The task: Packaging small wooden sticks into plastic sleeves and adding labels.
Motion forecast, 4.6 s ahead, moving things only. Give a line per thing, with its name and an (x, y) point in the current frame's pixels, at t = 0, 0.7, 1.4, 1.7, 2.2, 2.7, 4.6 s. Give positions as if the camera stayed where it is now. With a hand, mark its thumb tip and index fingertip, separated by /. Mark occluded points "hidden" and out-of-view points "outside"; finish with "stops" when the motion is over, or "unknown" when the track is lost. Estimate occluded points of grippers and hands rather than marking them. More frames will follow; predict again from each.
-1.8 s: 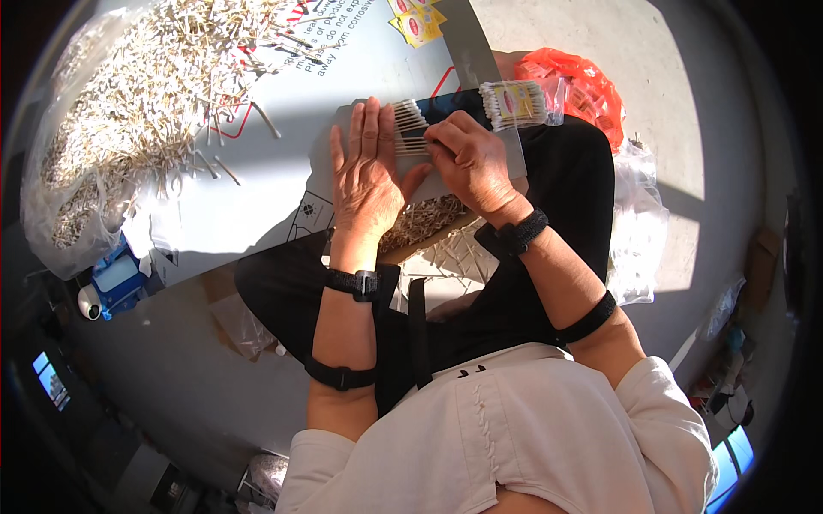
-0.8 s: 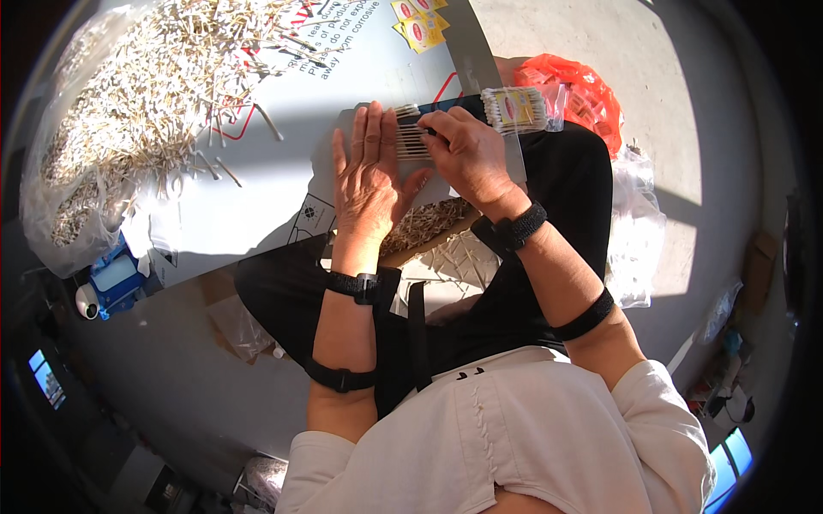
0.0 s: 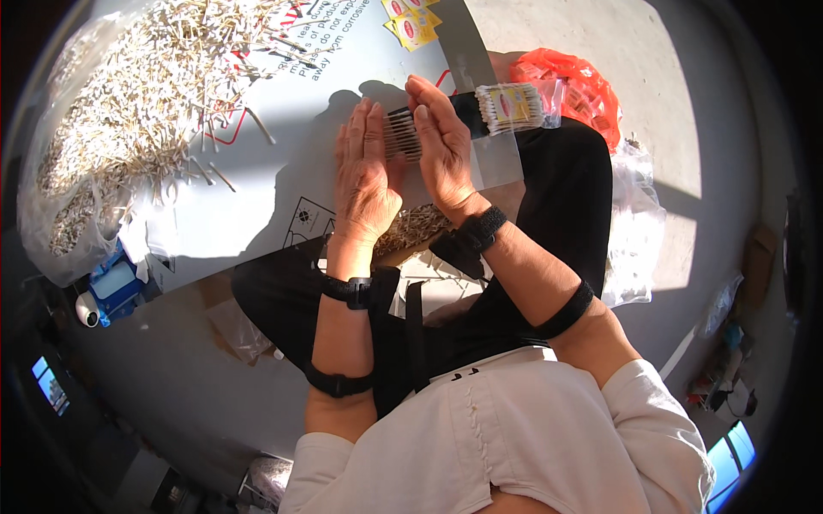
bunch of wooden cotton swabs: (401, 134) (427, 123) (451, 119) (465, 113) (461, 114) (469, 112) hidden
clear plastic sleeve of swabs with yellow label: (517, 105) (517, 105) (499, 108) (496, 109) (507, 106) (500, 105) (526, 97)
left hand: (403, 153)/(376, 106) (406, 110)/(381, 78) (445, 141)/(434, 93) (464, 136)/(454, 89) (453, 102)/(409, 69) (456, 96)/(431, 65) (443, 99)/(454, 105)
right hand: (420, 108)/(412, 81) (450, 88)/(439, 68) (501, 106)/(492, 76) (500, 106)/(490, 76) (542, 89)/(547, 76) (510, 90)/(511, 80) (506, 88)/(506, 74)

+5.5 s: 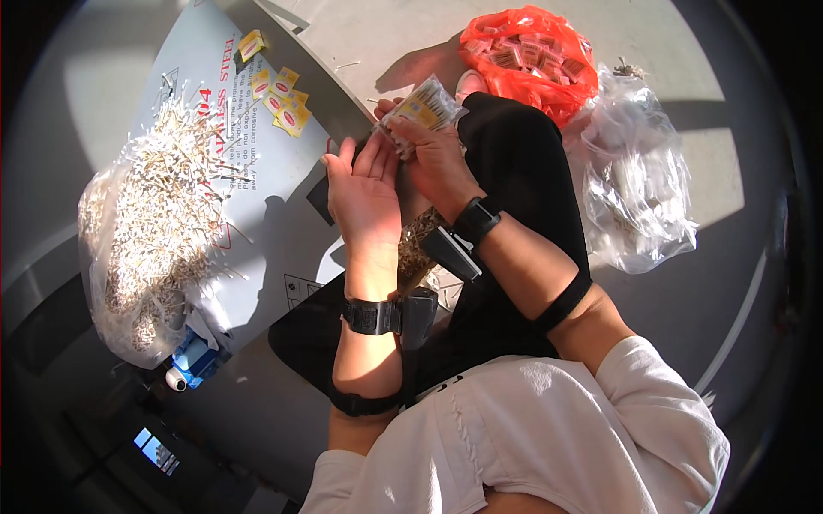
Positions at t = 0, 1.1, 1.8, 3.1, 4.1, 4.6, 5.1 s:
clear plastic sleeve of swabs with yellow label: (420, 113) (426, 109) (409, 171) (361, 204) (348, 217) (358, 221) (357, 221)
left hand: (318, 156)/(351, 141) (338, 142)/(372, 126) (381, 212)/(388, 205) (358, 218)/(365, 202) (333, 225)/(332, 225) (344, 232)/(352, 222) (343, 219)/(342, 219)
right hand: (393, 115)/(391, 102) (397, 111)/(391, 103) (405, 148)/(376, 165) (375, 201)/(364, 182) (361, 207)/(359, 207) (369, 223)/(368, 222) (364, 215)/(364, 207)

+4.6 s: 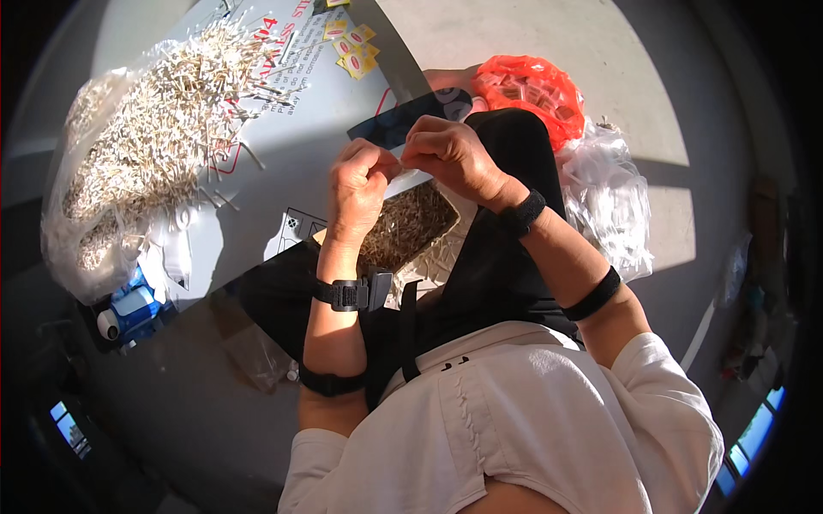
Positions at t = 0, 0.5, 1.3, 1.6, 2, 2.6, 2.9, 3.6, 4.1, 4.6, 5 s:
clear plastic sleeve of swabs with yellow label: (397, 161) (397, 160) (391, 158) (388, 152) (381, 155) (382, 149) (379, 148) (382, 146) stops
left hand: (376, 172)/(391, 161) (382, 156)/(382, 156) (379, 174)/(373, 165) (376, 161)/(374, 151) (383, 155)/(381, 146) (369, 149)/(368, 147) (356, 148)/(358, 148) (363, 149)/(358, 150) (363, 154)/(360, 151) (360, 154)/(360, 150) (387, 148)/(385, 134)
right hand: (410, 163)/(410, 161) (406, 156)/(412, 146) (407, 159)/(412, 153) (401, 146)/(406, 141) (388, 154)/(388, 147) (392, 141)/(395, 140) (393, 136)/(397, 135) (400, 139)/(404, 132) (402, 137)/(404, 129) (402, 140)/(406, 135) (400, 150)/(389, 134)

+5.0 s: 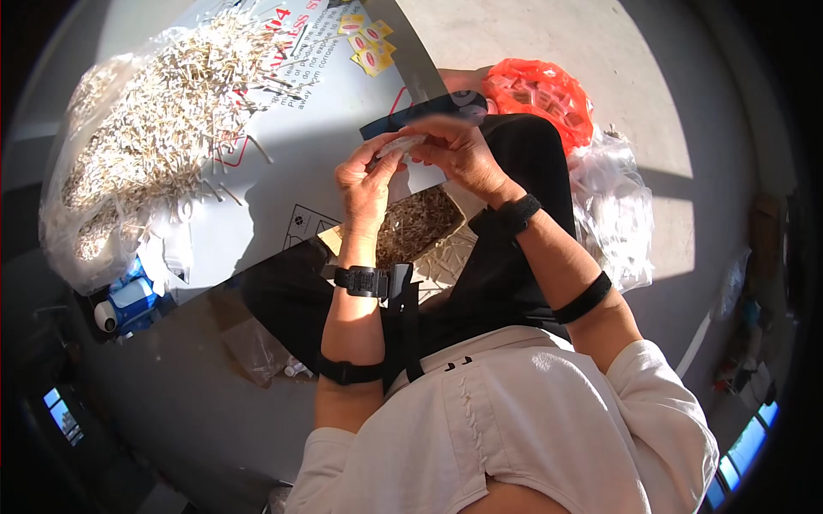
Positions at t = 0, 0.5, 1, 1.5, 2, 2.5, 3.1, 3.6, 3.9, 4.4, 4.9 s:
clear plastic sleeve of swabs with yellow label: (400, 146) (401, 146) (408, 145) (407, 141) (402, 150) (396, 147) (380, 158) (392, 202) (389, 213) (395, 208) (392, 197)
left hand: (399, 149)/(398, 134) (403, 139)/(404, 136) (405, 143)/(405, 135) (396, 143)/(398, 128) (394, 152)/(403, 139) (383, 156)/(386, 133) (391, 172)/(375, 154) (399, 216)/(381, 187) (396, 217)/(379, 198) (401, 211)/(377, 200) (384, 203)/(373, 188)
right hand: (413, 152)/(403, 135) (412, 144)/(408, 135) (416, 151)/(410, 138) (415, 143)/(411, 128) (411, 154)/(406, 139) (413, 156)/(412, 144) (418, 189)/(415, 131) (409, 226)/(401, 177) (409, 228)/(405, 193) (412, 213)/(401, 191) (409, 205)/(400, 181)

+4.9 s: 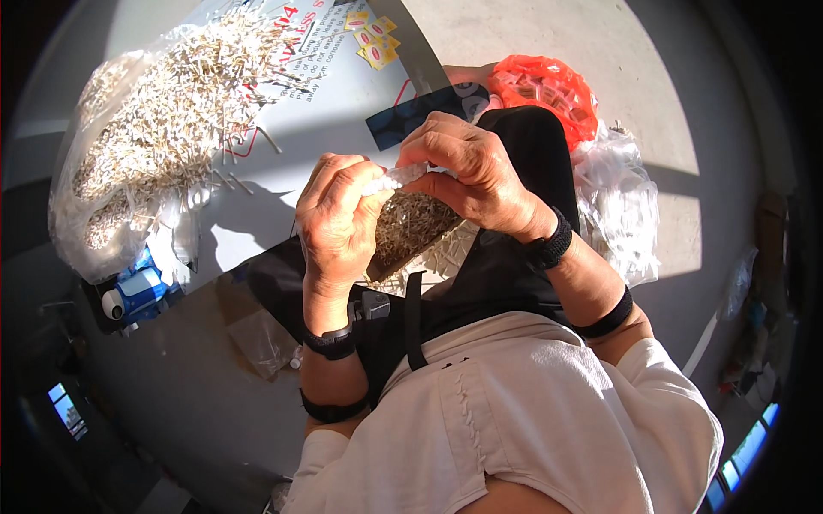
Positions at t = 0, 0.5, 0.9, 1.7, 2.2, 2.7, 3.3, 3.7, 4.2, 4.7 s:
clear plastic sleeve of swabs with yellow label: (395, 179) (401, 179) (408, 172) (401, 154) (400, 154) (406, 151) (403, 151) (405, 148) (399, 153) (405, 149)
left hand: (387, 184)/(376, 169) (415, 186)/(401, 161) (422, 177)/(410, 157) (388, 156)/(393, 143) (393, 152)/(399, 141) (402, 148)/(403, 137) (401, 154)/(402, 142) (396, 161)/(390, 149) (392, 155)/(394, 151) (395, 153)/(393, 150)
right hand: (411, 187)/(402, 162) (406, 193)/(394, 166) (405, 188)/(391, 164) (401, 152)/(399, 147) (406, 145)/(401, 145) (413, 142)/(404, 139) (417, 152)/(410, 142) (423, 146)/(415, 136) (414, 155)/(405, 144) (418, 154)/(417, 140)

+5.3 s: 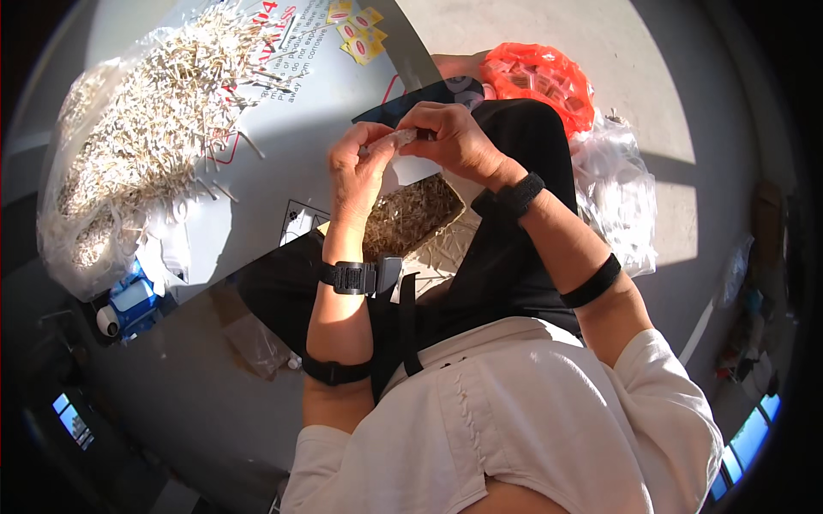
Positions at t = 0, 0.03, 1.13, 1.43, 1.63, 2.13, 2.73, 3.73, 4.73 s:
clear plastic sleeve of swabs with yellow label: (392, 141) (392, 139) (394, 175) (382, 177) (372, 180) (360, 193) (342, 235) (363, 242) (530, 97)
left hand: (398, 143)/(391, 138) (395, 142)/(389, 136) (381, 182)/(384, 188) (385, 192)/(377, 185) (372, 194)/(364, 184) (347, 203)/(334, 183) (331, 218)/(320, 204) (396, 261)/(355, 233) (357, 202)/(329, 165)
right hand: (402, 152)/(403, 136) (402, 149)/(403, 134) (391, 138)/(386, 143) (389, 140)/(385, 149) (386, 144)/(381, 156) (389, 185)/(376, 165) (368, 250)/(346, 236) (376, 246)/(359, 220) (531, 108)/(519, 102)

